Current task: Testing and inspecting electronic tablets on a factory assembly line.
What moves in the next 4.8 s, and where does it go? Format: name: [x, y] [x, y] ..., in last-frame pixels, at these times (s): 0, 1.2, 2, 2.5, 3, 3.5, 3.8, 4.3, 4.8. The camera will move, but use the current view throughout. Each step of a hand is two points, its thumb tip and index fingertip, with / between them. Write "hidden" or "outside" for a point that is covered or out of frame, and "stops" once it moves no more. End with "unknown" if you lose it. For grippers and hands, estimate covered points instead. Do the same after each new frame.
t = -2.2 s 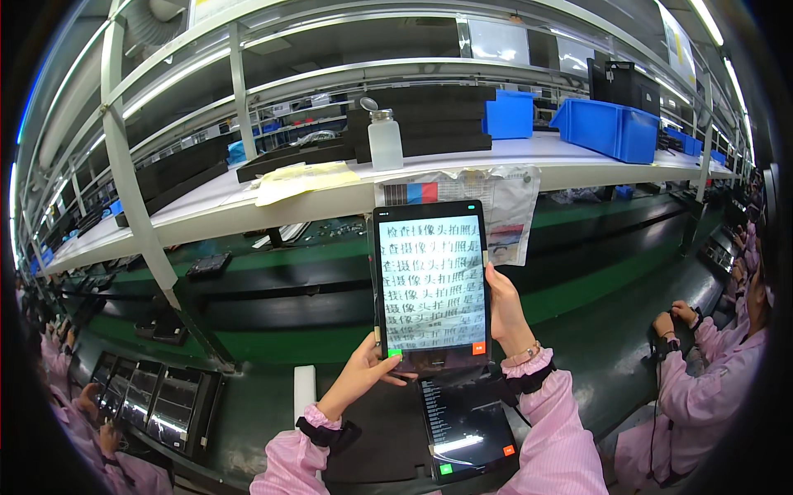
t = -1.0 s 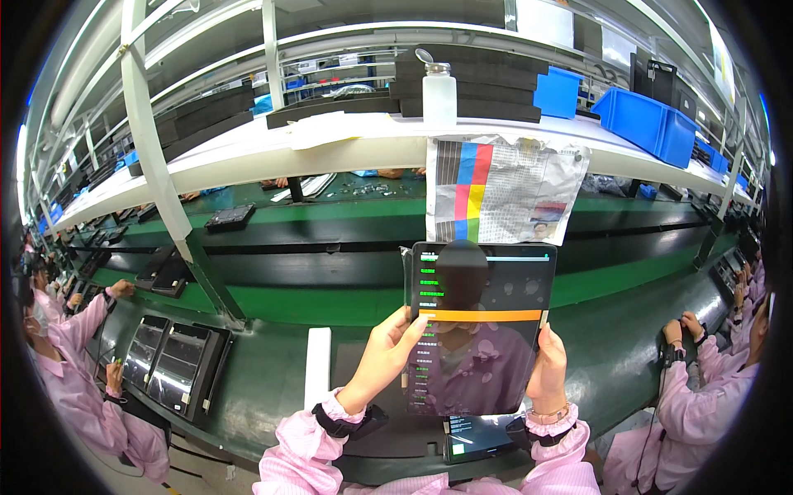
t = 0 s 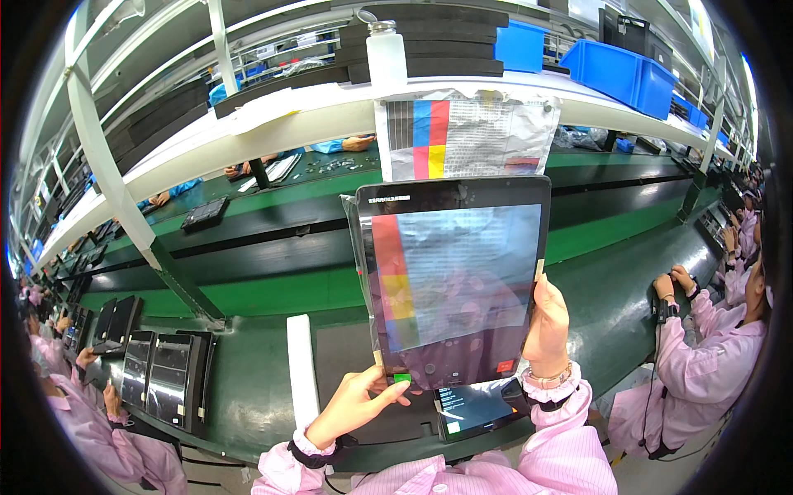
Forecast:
black tablet: [452, 282] [456, 283] [420, 344] [370, 378] [360, 382] stops
white foam strip: [301, 374] [301, 374] [301, 374] [305, 389] [293, 374] [399, 354] [404, 362] stops
left hand: [404, 388]/[404, 372] [406, 386]/[405, 371] [364, 337]/[373, 327] [310, 445]/[299, 416] [312, 455]/[302, 417] [436, 435]/[431, 406] [389, 444]/[367, 417] [345, 453]/[335, 433] [330, 445]/[322, 426]
right hand: [546, 280]/[515, 271] [544, 283]/[517, 271] [502, 336]/[473, 320] [403, 352]/[394, 345] [500, 345]/[491, 328] [565, 376]/[558, 366] [570, 373]/[563, 362] [552, 370]/[545, 361] [421, 425]/[425, 392]

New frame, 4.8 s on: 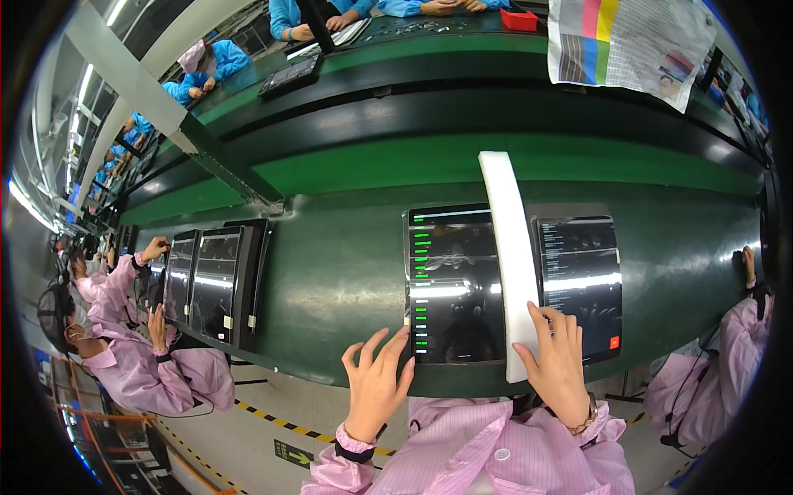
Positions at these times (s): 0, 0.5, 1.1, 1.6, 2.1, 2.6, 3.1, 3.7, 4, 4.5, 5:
white foam strip: [514, 264] [512, 263] [449, 254] [380, 279] [389, 278] [374, 276] [335, 282] [380, 276] stops
left hand: [409, 365]/[404, 342] [416, 365]/[414, 340] [454, 387]/[429, 343] [403, 357]/[389, 336] [411, 358]/[396, 336] [388, 351]/[383, 333] [334, 342]/[338, 335] [372, 328]/[364, 313] stops
right hand: [523, 351]/[537, 310] [513, 351]/[535, 307] [469, 377]/[507, 319] [525, 410]/[541, 368] [523, 414]/[538, 376] [515, 418]/[523, 391] [568, 373]/[573, 354] [608, 305]/[605, 267] [607, 300]/[594, 253] stops

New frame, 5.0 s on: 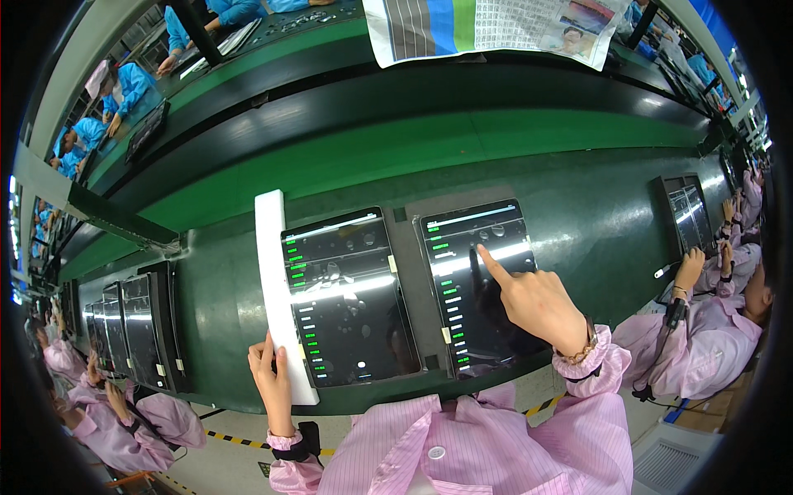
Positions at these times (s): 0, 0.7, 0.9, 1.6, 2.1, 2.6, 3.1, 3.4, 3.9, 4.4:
black tablet: [481, 287] [481, 287] [481, 287] [481, 287] [488, 291] [512, 277] [518, 328] [487, 330] [456, 288] [497, 142]
white foam strip: [276, 298] [277, 297] [278, 297] [260, 324] stops
right hand: [517, 296]/[491, 246] [507, 295]/[482, 247] [501, 296]/[477, 248] [547, 286]/[546, 282] [551, 264]/[536, 276] [584, 284]/[569, 268] [652, 262]/[645, 215] [611, 257]/[619, 228] [583, 262]/[546, 260] [641, 128]/[599, 113]

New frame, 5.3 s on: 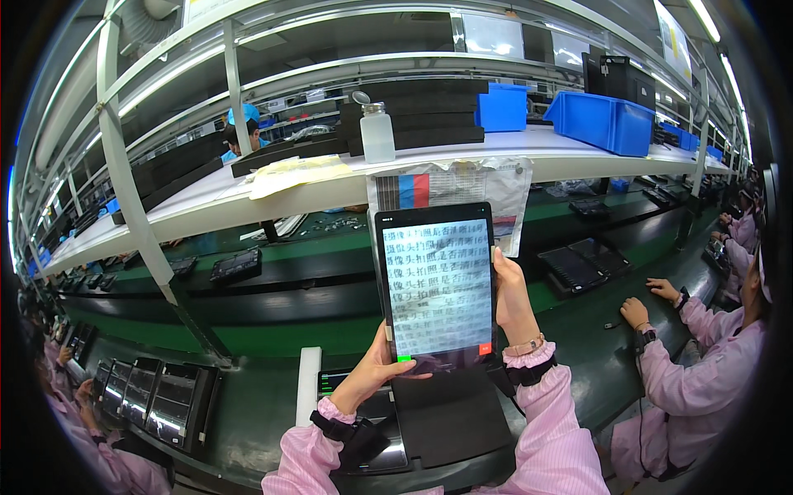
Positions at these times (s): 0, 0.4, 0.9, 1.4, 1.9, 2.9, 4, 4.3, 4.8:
black tablet: [437, 288] [439, 291] [454, 329] [461, 340] [454, 338] [443, 336] stops
left hand: [418, 366]/[405, 314] [418, 368]/[403, 315] [402, 334]/[408, 320] [420, 408]/[415, 381] [414, 433]/[404, 412] [405, 431]/[399, 418] stops
right hand: [500, 251]/[475, 257] [500, 254]/[476, 258] [519, 297]/[495, 300] [534, 311]/[511, 314] [535, 308]/[506, 311] [524, 305]/[501, 313] [529, 305]/[498, 307] [530, 305]/[499, 308] [527, 305]/[505, 313]

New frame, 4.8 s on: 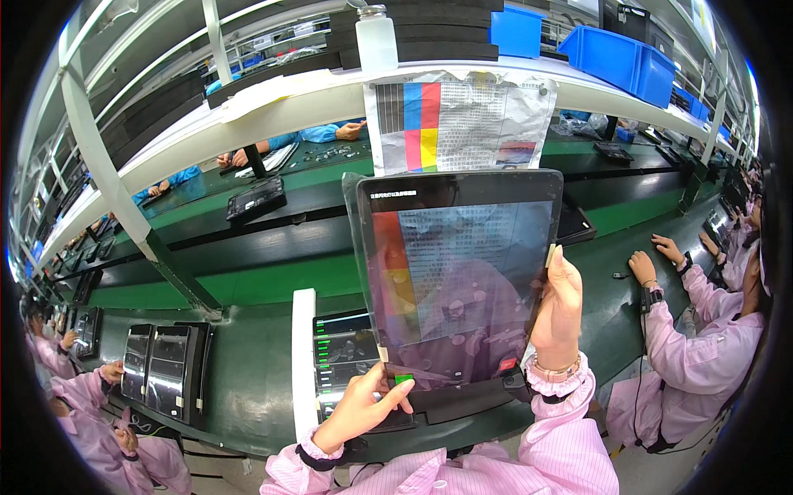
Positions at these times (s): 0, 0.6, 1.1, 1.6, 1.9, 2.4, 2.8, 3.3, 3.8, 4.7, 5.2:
black tablet: [457, 280] [472, 308] [474, 349] [465, 354] [458, 354] stops
white foam strip: [305, 365] [305, 365] [305, 365] [303, 367] [336, 321] [507, 337] [506, 334] [505, 334] [515, 325] [233, 397] [266, 396]
left hand: [410, 387]/[407, 377] [409, 372]/[397, 338] [382, 370]/[383, 350] [320, 450]/[286, 421] [353, 434]/[325, 407] [454, 443]/[444, 423] [442, 439]/[436, 426] [424, 428]/[417, 415] [425, 430]/[419, 414] [230, 416]/[234, 406] [260, 415]/[248, 399]
right hand: [561, 249]/[536, 256] [557, 280]/[534, 274] [544, 315]/[522, 311] [506, 311]/[500, 302] [475, 383]/[482, 344] [523, 377]/[526, 352] [523, 372]/[527, 349] [524, 374]/[529, 350] [528, 379]/[536, 356] [457, 418]/[454, 395] [532, 379]/[534, 363]

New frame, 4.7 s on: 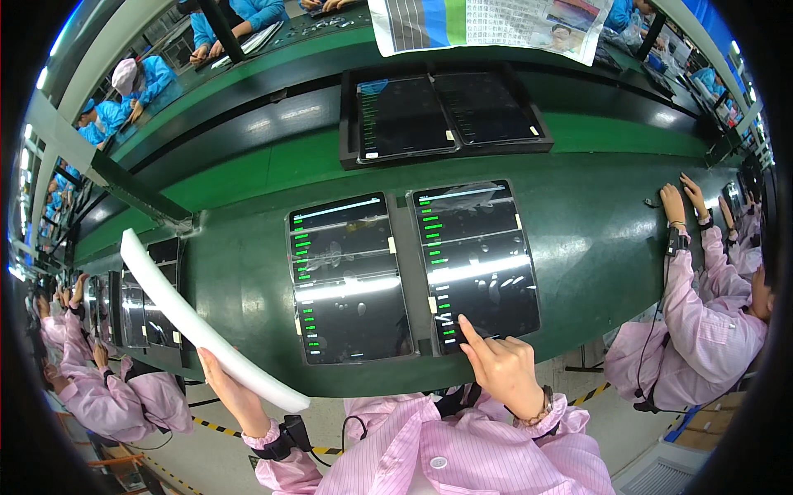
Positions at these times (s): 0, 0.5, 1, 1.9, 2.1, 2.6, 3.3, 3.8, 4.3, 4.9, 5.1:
white foam strip: [202, 332] [241, 321] [246, 317] stops
left hand: [201, 356]/[207, 339] [237, 344]/[225, 324] [241, 341]/[234, 327] stops
right hand: [466, 351]/[465, 322] [557, 310]/[562, 289] [569, 316]/[579, 298] [566, 313]/[571, 295] [565, 312]/[568, 295] [564, 312]/[562, 299] [561, 315]/[559, 296] [555, 312]/[557, 293] [481, 327]/[491, 299] [575, 300]/[581, 286] [575, 300]/[580, 287]

